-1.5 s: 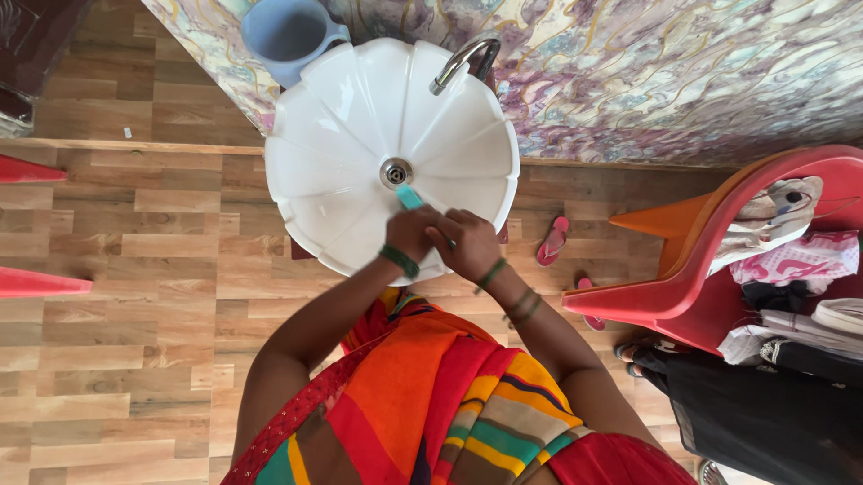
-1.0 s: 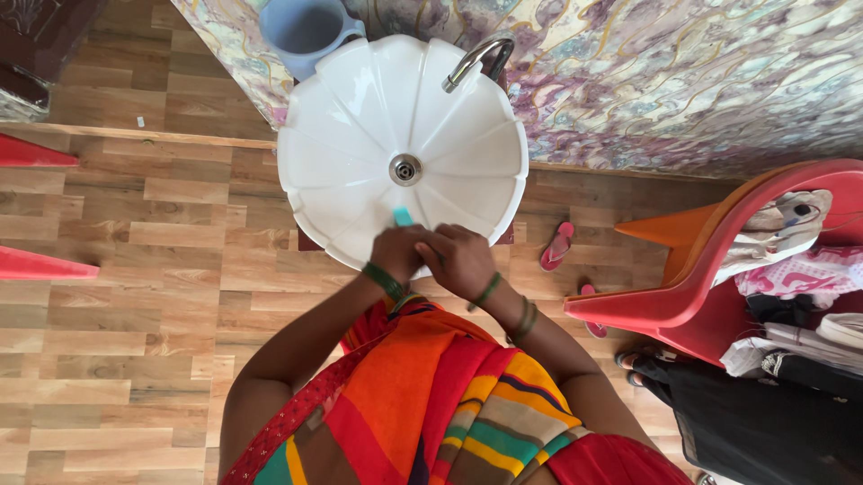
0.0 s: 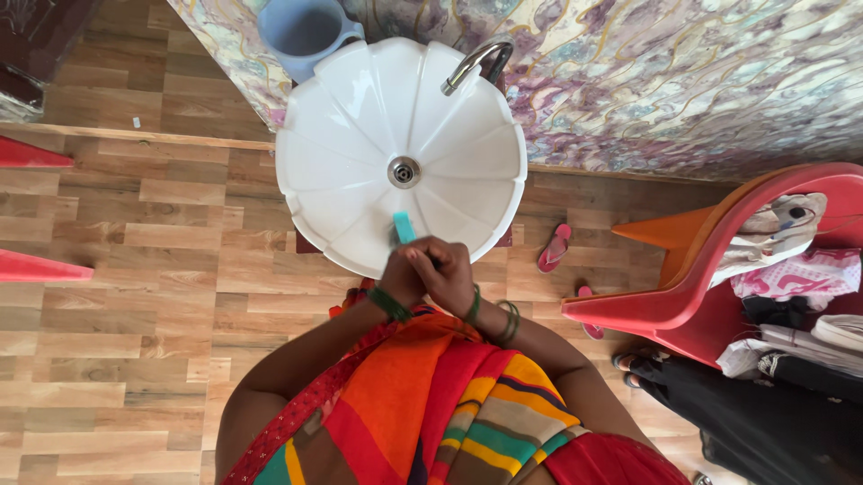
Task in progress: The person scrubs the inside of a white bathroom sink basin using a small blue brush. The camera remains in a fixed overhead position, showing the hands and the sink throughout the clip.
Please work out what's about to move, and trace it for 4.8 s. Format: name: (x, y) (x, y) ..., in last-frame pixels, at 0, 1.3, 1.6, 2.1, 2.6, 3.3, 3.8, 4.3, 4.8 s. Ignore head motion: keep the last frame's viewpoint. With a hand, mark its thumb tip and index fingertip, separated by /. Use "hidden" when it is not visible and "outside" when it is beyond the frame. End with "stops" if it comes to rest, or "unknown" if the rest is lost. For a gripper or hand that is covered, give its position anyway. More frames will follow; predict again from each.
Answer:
small turquoise scrub brush: (405, 232) (448, 222) (417, 176) (438, 132) (437, 133) (389, 92) (355, 109) (339, 160) (364, 207)
left hand: (440, 263)/(437, 260) (464, 263)/(466, 265) (456, 209)/(459, 221) (463, 187)/(460, 193) (456, 195)/(448, 194) (431, 154)/(420, 152) (413, 160)/(402, 161) (401, 201)/(392, 201) (426, 234)/(418, 237)
right hand: (412, 250)/(407, 253) (410, 272)/(416, 272) (401, 219)/(409, 222) (404, 199)/(412, 198) (403, 190)/(407, 191) (386, 151)/(387, 155) (382, 159)/(380, 165) (381, 196)/(375, 206) (406, 219)/(400, 233)

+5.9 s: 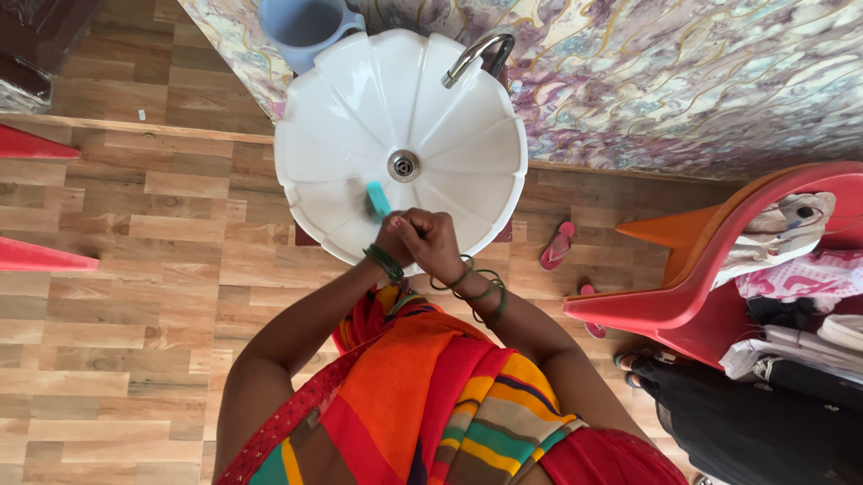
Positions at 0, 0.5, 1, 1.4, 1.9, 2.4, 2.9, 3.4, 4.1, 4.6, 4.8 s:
small turquoise scrub brush: (380, 203) (404, 197) (440, 203) (461, 212) (429, 185) (425, 152) (417, 146) (393, 205) (401, 210) (394, 92) (397, 137)
left hand: (429, 232)/(421, 233) (443, 232)/(437, 231) (461, 244)/(457, 242) (468, 248)/(466, 245) (458, 221)/(456, 217) (456, 202)/(446, 197) (439, 186)/(441, 187) (434, 245)/(428, 242) (439, 244)/(434, 238) (432, 147)/(421, 148) (431, 192)/(429, 188)
right hand: (396, 219)/(393, 228) (396, 225)/(407, 236) (408, 232)/(420, 242) (419, 251)/(423, 247) (407, 215)/(414, 226) (399, 199)/(402, 201) (385, 187)/(392, 189) (388, 246)/(395, 254) (391, 246)/(400, 253) (374, 153)/(381, 157) (378, 199)/(385, 203)

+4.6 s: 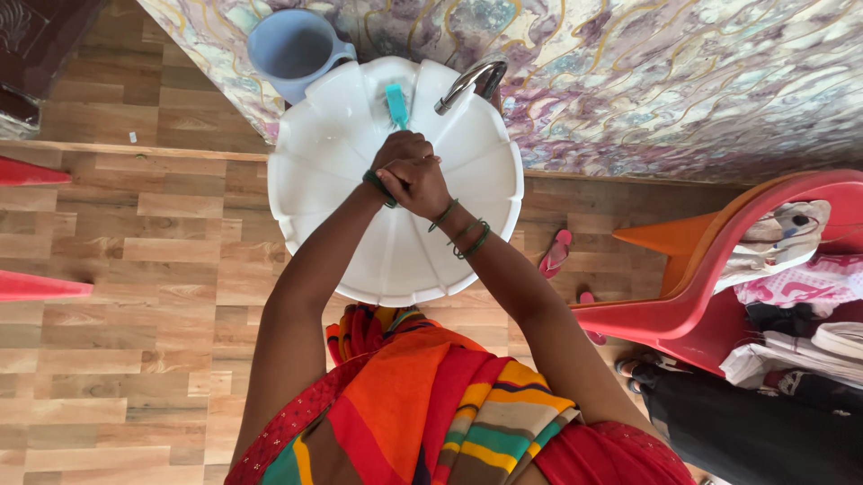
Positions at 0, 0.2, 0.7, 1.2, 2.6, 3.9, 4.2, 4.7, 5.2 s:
small turquoise scrub brush: (398, 110) (402, 155) (399, 114) (394, 87) (438, 207) (374, 241) (361, 206) (348, 183) (381, 232)
left hand: (436, 163)/(425, 164) (436, 207)/(433, 203) (430, 172)/(419, 172) (427, 153)/(415, 152) (461, 248)/(458, 248) (435, 267)/(432, 268) (421, 238)/(417, 238) (403, 237)/(393, 238) (430, 265)/(424, 265)
right hand: (380, 172)/(386, 175) (385, 218)/(392, 221) (382, 181)/(388, 184) (370, 175)/(382, 177) (416, 243)/(420, 247) (423, 255)/(419, 271) (395, 230)/(390, 242) (370, 237)/(369, 242) (395, 267)/(397, 276)

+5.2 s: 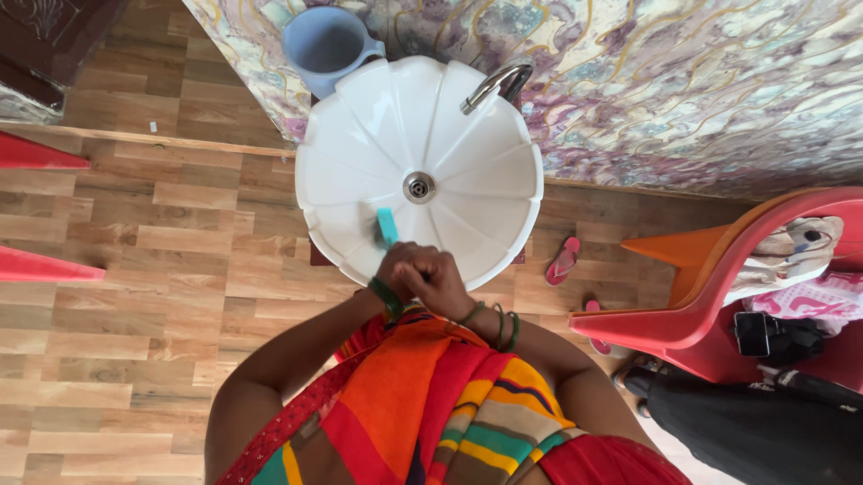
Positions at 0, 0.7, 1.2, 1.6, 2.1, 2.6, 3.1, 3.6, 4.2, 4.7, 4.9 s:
small turquoise scrub brush: (388, 230) (438, 243) (468, 209) (458, 144) (476, 227) (455, 191) (428, 124) (482, 227) (418, 257) (382, 154) (399, 134)
left hand: (435, 266)/(429, 266) (464, 292)/(456, 291) (479, 257)/(471, 258) (468, 211)/(469, 213) (456, 272)/(476, 266) (471, 252)/(472, 248) (454, 175)/(446, 176) (495, 278)/(493, 275) (464, 301)/(455, 297) (421, 196)/(418, 193) (426, 188)/(422, 185)
right hand: (401, 265)/(403, 274) (408, 302)/(419, 303) (415, 274)/(429, 273) (413, 208)/(423, 206) (423, 301)/(435, 297) (420, 248)/(430, 250) (402, 203)/(416, 205) (435, 294)/(447, 294) (430, 304)/(436, 314) (399, 198)/(398, 204) (406, 187)/(404, 196)

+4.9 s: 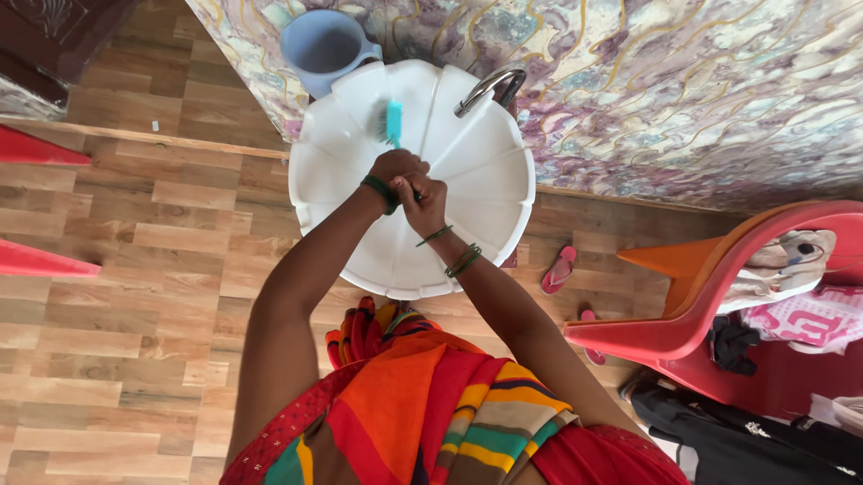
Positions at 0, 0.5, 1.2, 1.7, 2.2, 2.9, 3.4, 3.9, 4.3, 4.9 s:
small turquoise scrub brush: (394, 127) (402, 246) (440, 131) (413, 244) (444, 179) (425, 190) (398, 218) (423, 252) (456, 192) (423, 147)
left hand: (421, 181)/(417, 178) (448, 291)/(440, 287) (458, 184)/(458, 184) (457, 284)/(451, 284) (459, 225)/(457, 221) (448, 232)/(448, 225) (433, 269)/(424, 264) (457, 292)/(448, 287) (466, 224)/(474, 225) (440, 200)/(441, 200)
right hand: (399, 178)/(397, 187) (415, 294)/(423, 304) (402, 204)/(410, 200) (423, 290)/(432, 300) (401, 232)/(407, 230) (392, 243)/(402, 242) (395, 274)/(405, 284) (414, 304)/(421, 307) (403, 241)/(417, 241) (438, 233)/(431, 218)

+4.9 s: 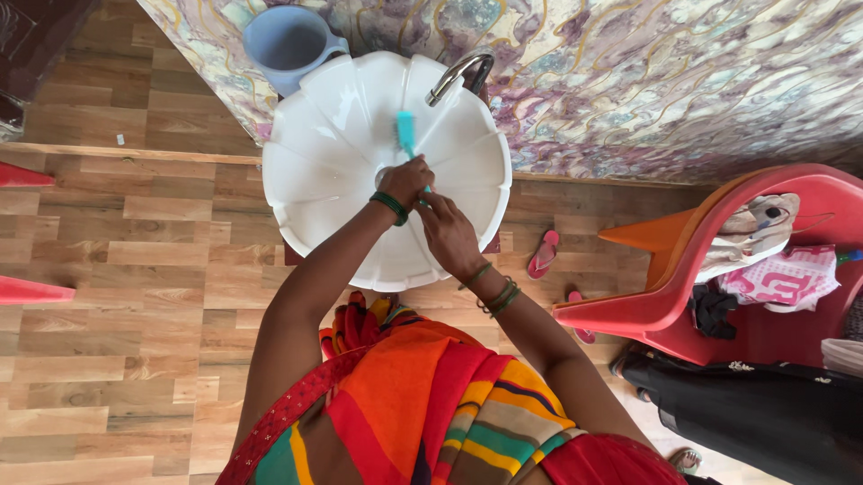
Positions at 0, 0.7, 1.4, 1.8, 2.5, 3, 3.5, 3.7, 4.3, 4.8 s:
small turquoise scrub brush: (406, 136) (359, 134) (357, 149) (374, 190) (381, 150) (453, 175) (436, 166) (438, 219) (400, 224) (364, 144)
left hand: (425, 189)/(427, 189) (387, 179)/(387, 177) (382, 190)/(382, 192) (387, 228)/(390, 217) (391, 196)/(396, 190) (451, 210)/(461, 207) (444, 209)/(449, 204) (447, 256)/(450, 250) (428, 268)/(422, 256) (386, 193)/(389, 189)
right hand: (425, 219)/(417, 204) (398, 209)/(388, 192) (399, 218)/(388, 197) (400, 252)/(388, 222) (403, 227)/(393, 200) (460, 234)/(451, 216) (455, 239)/(443, 215) (462, 276)/(449, 261) (447, 281)/(427, 266) (402, 225)/(389, 199)

